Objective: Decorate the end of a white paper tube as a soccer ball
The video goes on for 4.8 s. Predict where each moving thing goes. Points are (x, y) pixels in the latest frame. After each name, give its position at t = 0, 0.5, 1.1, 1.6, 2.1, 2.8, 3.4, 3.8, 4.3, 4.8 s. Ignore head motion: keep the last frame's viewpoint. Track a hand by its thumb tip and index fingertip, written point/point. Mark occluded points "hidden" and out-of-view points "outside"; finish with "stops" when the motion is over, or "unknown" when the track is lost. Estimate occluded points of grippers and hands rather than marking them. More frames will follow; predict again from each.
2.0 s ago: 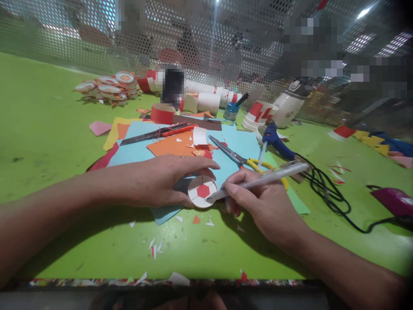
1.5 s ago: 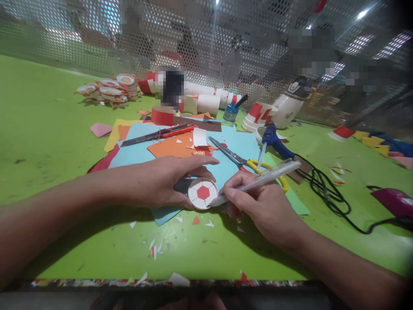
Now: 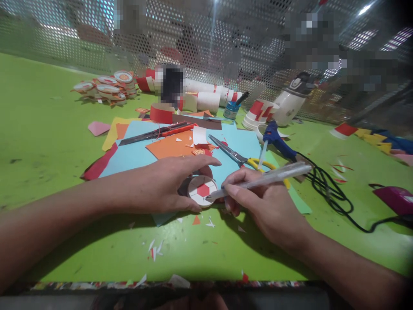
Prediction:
short white paper tube with red hexagon: (203, 190) (203, 191) (203, 191) (206, 191) (213, 191) (211, 182) (203, 187) stops
silver-white pen: (260, 181) (258, 183) (256, 185) (271, 177) (269, 189) (284, 184) (265, 182) stops
left hand: (205, 206)/(218, 168) (202, 205)/(219, 170) (202, 205)/(222, 172) (204, 206)/(225, 172) (208, 206)/(229, 173) (208, 197)/(222, 161) (202, 202)/(215, 167) (202, 202)/(215, 170) stops
right hand: (224, 186)/(226, 192) (222, 189)/(224, 196) (221, 195)/(224, 201) (235, 179)/(233, 185) (228, 179)/(227, 170) (246, 167)/(241, 158) (229, 184)/(224, 183) (227, 186)/(224, 192) stops

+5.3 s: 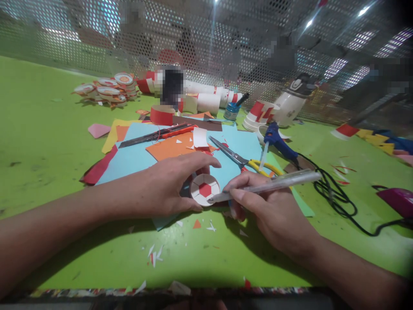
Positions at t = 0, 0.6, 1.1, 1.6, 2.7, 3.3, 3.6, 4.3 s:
short white paper tube with red hexagon: (205, 189) (205, 191) (205, 190) (206, 191) (211, 188) (200, 150) (219, 134) (219, 131)
silver-white pen: (266, 187) (265, 187) (265, 187) (264, 189) (274, 159) (273, 142) hidden hidden
left hand: (205, 204)/(218, 173) (205, 203)/(217, 172) (207, 203)/(218, 172) (210, 203)/(219, 173) (213, 205)/(224, 160) (213, 154)/(203, 117) (230, 149)/(228, 91) (221, 151)/(213, 73)
right hand: (228, 190)/(227, 198) (228, 190)/(227, 197) (228, 189)/(227, 197) (228, 197)/(226, 201) (259, 152)/(256, 130) (260, 139)/(264, 128) (255, 127)/(259, 118) (265, 110)/(225, 150)

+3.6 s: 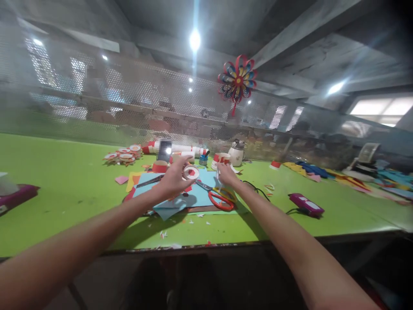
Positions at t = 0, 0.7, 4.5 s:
short white paper tube with red hexagon: (190, 173) (189, 172) (196, 204)
left hand: (195, 178)/(192, 158) (192, 179)/(185, 155) (199, 202)/(199, 187)
right hand: (214, 168)/(215, 163) (202, 164)/(194, 179) (202, 149)/(205, 147)

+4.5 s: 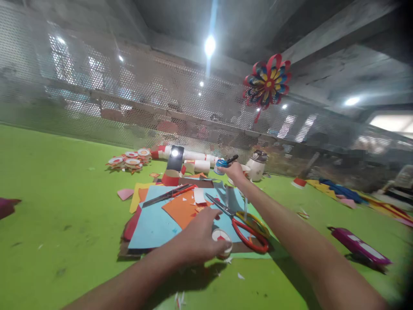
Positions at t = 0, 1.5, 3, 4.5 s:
small jar of blue paint: (221, 166) (214, 213) (220, 218) (219, 218)
black brush pen coated in blue paint: (231, 160) (241, 201) (240, 204) (247, 199)
left hand: (228, 243)/(223, 215) (219, 231)/(216, 210) (224, 234)/(222, 212) (222, 241)/(221, 219)
right hand: (222, 161)/(225, 158) (249, 194)/(247, 196) (243, 192)/(246, 200) (260, 191)/(257, 191)

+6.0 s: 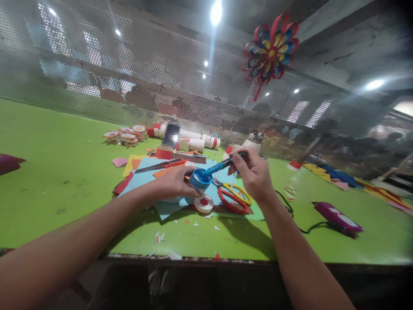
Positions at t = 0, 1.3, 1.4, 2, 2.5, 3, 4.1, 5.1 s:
small jar of blue paint: (200, 180) (201, 181) (201, 182) (201, 181) (200, 181) (197, 179) (183, 158) (148, 171)
black brush pen coated in blue paint: (225, 164) (239, 163) (235, 165) (243, 168) (237, 171) (239, 165) (250, 154) (231, 167)
left hand: (204, 197)/(204, 182) (203, 196)/(206, 181) (204, 197)/(206, 183) (203, 196)/(206, 181) (198, 199)/(203, 185) (197, 197)/(203, 183) (190, 173)/(188, 161) (154, 180)/(155, 170)
right hand: (233, 155)/(232, 158) (255, 156)/(249, 155) (249, 159)/(243, 158) (257, 162)/(251, 159) (248, 169)/(242, 165) (253, 162)/(248, 158) (265, 148)/(268, 147) (242, 148)/(243, 159)

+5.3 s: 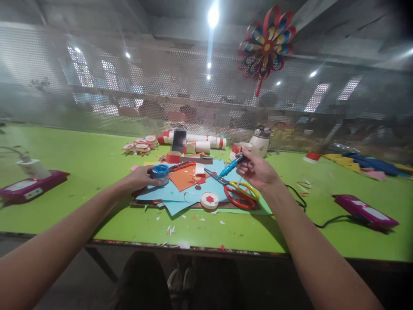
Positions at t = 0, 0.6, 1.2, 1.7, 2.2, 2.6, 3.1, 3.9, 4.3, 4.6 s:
black brush pen coated in blue paint: (231, 166) (228, 165) (228, 165) (223, 175) (219, 178) stops
left hand: (165, 184)/(165, 173) (176, 182)/(175, 178) (214, 207)/(215, 180) (211, 207)/(209, 179) stops
right hand: (240, 146)/(242, 156) (236, 149)/(241, 155) (229, 154)/(233, 156) (223, 168)/(227, 172) (217, 175)/(220, 176) stops

